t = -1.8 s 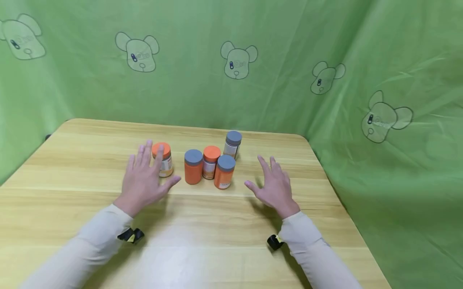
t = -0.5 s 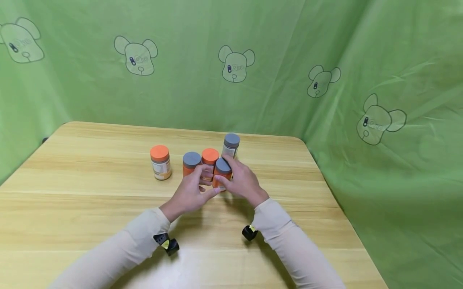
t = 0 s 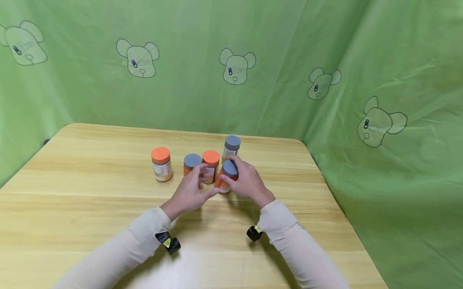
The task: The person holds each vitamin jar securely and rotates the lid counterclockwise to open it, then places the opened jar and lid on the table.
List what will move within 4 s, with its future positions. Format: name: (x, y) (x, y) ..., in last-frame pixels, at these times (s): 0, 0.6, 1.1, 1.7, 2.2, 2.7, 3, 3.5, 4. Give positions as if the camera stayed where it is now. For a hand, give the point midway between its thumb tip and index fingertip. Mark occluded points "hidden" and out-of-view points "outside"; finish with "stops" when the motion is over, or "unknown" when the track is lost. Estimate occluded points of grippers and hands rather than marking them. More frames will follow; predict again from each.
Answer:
gray lid with orange and white inside: (230, 169) (231, 173) stops
left hand: (225, 176) (234, 182) (238, 186) stops
right hand: (235, 166) (235, 172) (232, 176) (235, 175) stops

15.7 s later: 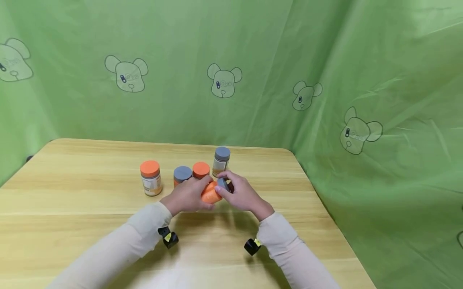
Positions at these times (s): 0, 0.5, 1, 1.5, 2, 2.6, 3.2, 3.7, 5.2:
orange vitamin jar: (210, 194) (210, 193) (209, 194) (208, 194) (204, 195) (189, 199) (176, 201) (163, 199) (145, 196)
gray lid with orange and white inside: (224, 185) (224, 185) (223, 185) (225, 184) (232, 182) (238, 186) (244, 188) (250, 189) (257, 193)
left hand: (226, 194) (226, 193) (225, 195) (224, 195) (219, 196) (206, 197) (192, 198) (179, 191) (162, 191)
right hand: (228, 182) (229, 183) (229, 183) (232, 182) (236, 181) (248, 186) (256, 191) (262, 194) (269, 198)

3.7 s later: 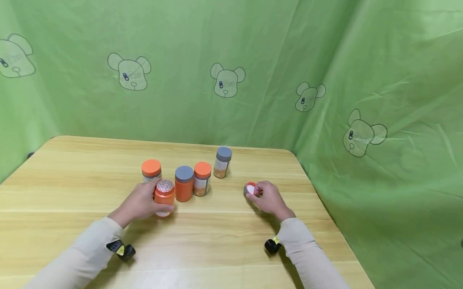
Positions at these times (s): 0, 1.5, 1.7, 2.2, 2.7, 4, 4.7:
orange vitamin jar: (164, 199) (146, 195) stops
left hand: (181, 191) (163, 191) (163, 191) (163, 189) (162, 182) (218, 195) (218, 197)
right hand: (263, 195) (271, 199) (270, 199) (270, 199) (268, 191) (234, 159) (234, 159)

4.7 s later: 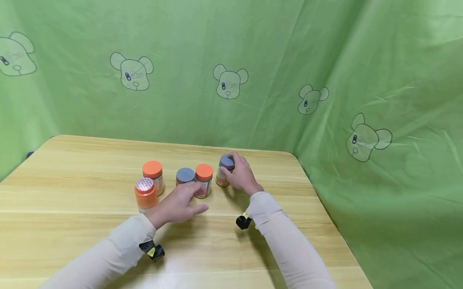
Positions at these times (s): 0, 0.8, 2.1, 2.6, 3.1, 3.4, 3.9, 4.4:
white-labeled jar with gray lid: (225, 170) (227, 190) (217, 198) stops
left hand: (220, 199) (222, 196) (229, 204) stops
right hand: (236, 161) (238, 176) (231, 188) stops

